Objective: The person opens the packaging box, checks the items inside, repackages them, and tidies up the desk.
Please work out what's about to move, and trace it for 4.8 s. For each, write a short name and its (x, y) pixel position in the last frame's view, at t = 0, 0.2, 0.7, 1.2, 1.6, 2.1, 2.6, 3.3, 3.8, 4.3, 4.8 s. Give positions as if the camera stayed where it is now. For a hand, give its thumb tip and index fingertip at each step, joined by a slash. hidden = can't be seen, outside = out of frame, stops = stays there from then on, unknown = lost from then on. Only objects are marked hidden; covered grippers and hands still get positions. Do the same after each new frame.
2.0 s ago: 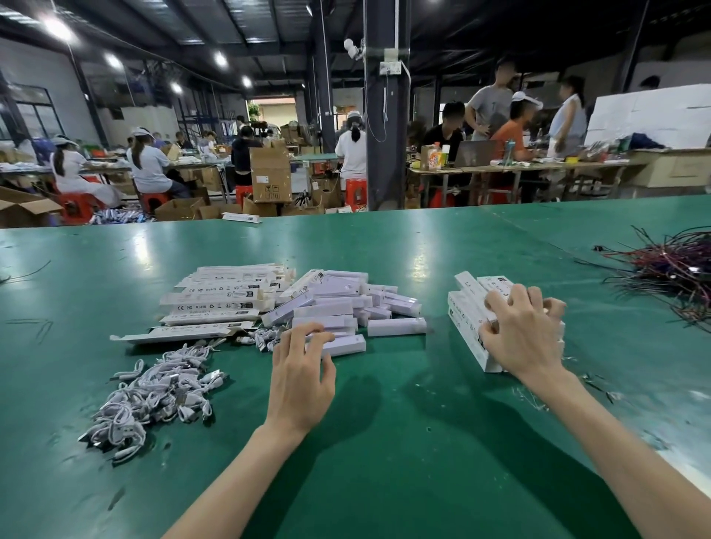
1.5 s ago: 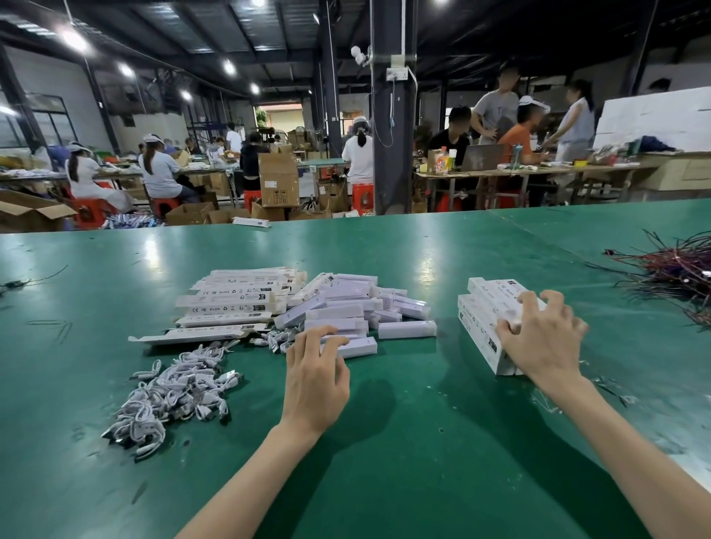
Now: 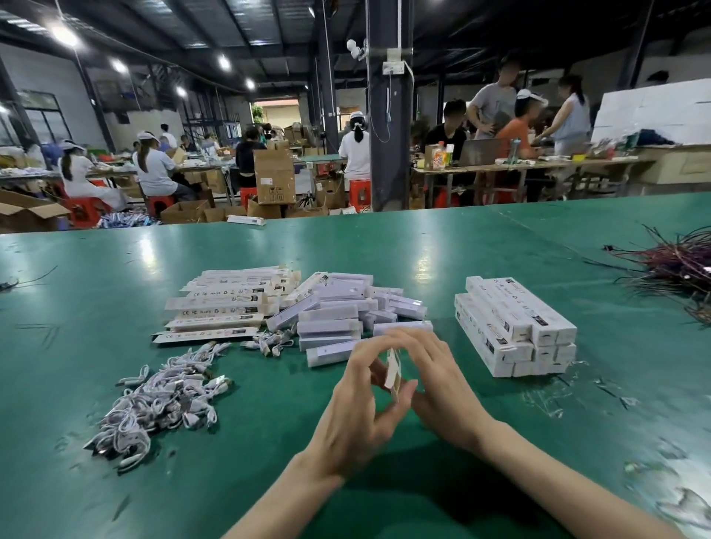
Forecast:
long white packaging box: (392, 370) (384, 367) (379, 356) (386, 356) (402, 403) (445, 441) (472, 455) (466, 447) (467, 452) (466, 450) (460, 450)
left hand: (411, 379)/(395, 336) (410, 376)/(391, 343) (389, 357)/(368, 348) (364, 346)/(338, 319) (378, 355)/(359, 331) (381, 357)/(390, 367) (390, 388)/(376, 370) (386, 368)/(396, 364) (385, 383)/(387, 378) (386, 379)/(389, 379) (413, 426)/(408, 358)
right hand: (399, 383)/(383, 337) (390, 375)/(385, 349) (384, 381)/(383, 357) (381, 398)/(375, 355) (380, 385)/(382, 326) (411, 414)/(388, 362) (403, 409)/(395, 382) (396, 393)/(388, 369) (392, 402)/(390, 369) (390, 399)/(391, 369) (394, 376)/(395, 358)

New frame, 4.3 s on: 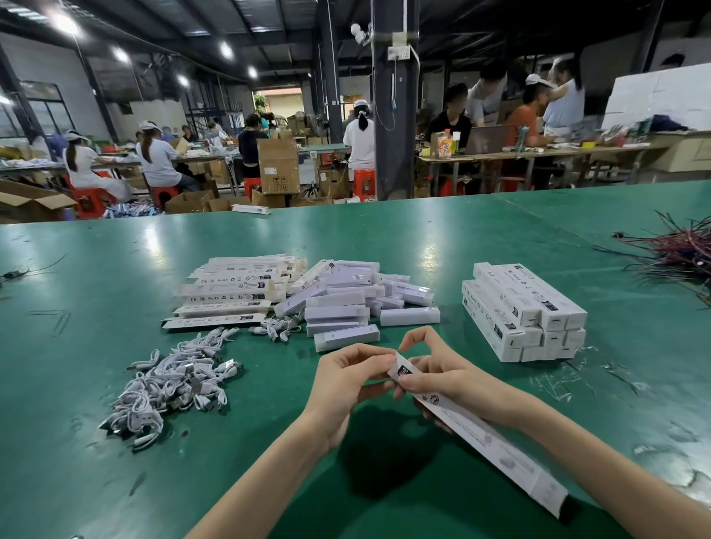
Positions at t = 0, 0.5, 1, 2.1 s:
long white packaging box: (475, 431) (469, 431) (366, 351) (336, 331)
white LED light bar: (347, 337) (347, 337) (347, 337) (405, 283)
left hand: (394, 362)/(397, 362) (421, 408)/(416, 342) (388, 359)/(380, 335) (340, 349)/(328, 299)
right hand: (399, 381)/(399, 353) (402, 359)/(403, 342) (394, 348)/(380, 358) (436, 263)/(423, 257)

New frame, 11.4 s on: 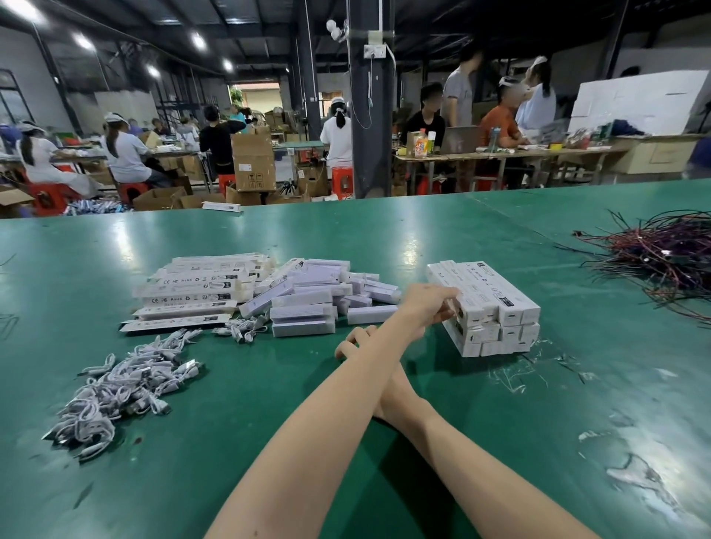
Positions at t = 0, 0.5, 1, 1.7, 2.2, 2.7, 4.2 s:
long white packaging box: hidden hidden (192, 293) (234, 255) (338, 326) (321, 318) (383, 406)
left hand: (459, 298)/(457, 298) (306, 275)/(318, 264) (198, 310)/(213, 297) (235, 263)/(234, 238) (344, 333)/(332, 304) (333, 333)/(316, 305) (324, 326)/(320, 323)

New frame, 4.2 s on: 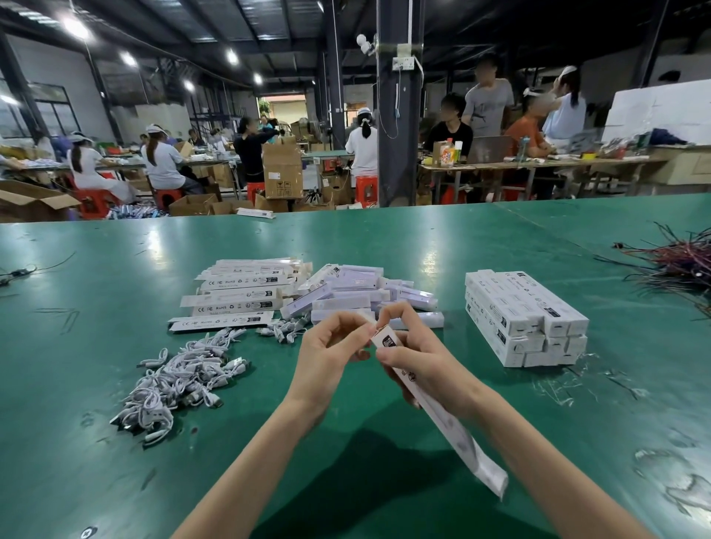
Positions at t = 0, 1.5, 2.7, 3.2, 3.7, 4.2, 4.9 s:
long white packaging box: (435, 409) (453, 416) (404, 391) (336, 334) (332, 322) (337, 322) (339, 325)
white LED light bar: (420, 320) (420, 320) (420, 320) (409, 321) (424, 277) (385, 289) (363, 312)
left hand: (375, 328)/(371, 325) (383, 339)/(383, 338) (417, 400)/(426, 350) (339, 347)/(330, 318) (346, 331)/(334, 326) (362, 325)/(362, 313) (355, 318)/(367, 307)
right hand: (376, 356)/(378, 330) (368, 358)/(386, 326) (399, 337)/(404, 351) (420, 325)/(411, 293) (422, 274)/(433, 264) (392, 292)/(413, 251) (369, 323)/(356, 292)

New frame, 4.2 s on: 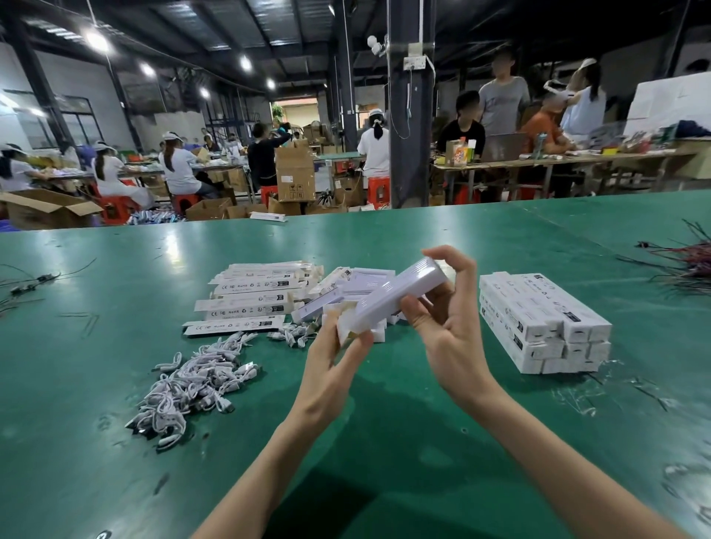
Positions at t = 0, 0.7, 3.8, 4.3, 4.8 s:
white LED light bar: (394, 295) (372, 318) hidden hidden hidden
coiled white USB cable: hidden hidden (225, 348) (291, 314) (405, 314)
right hand: (401, 297)/(422, 256) (379, 329)/(365, 298) (246, 382)/(228, 350) (302, 336)/(286, 302) (393, 319)/(388, 288)

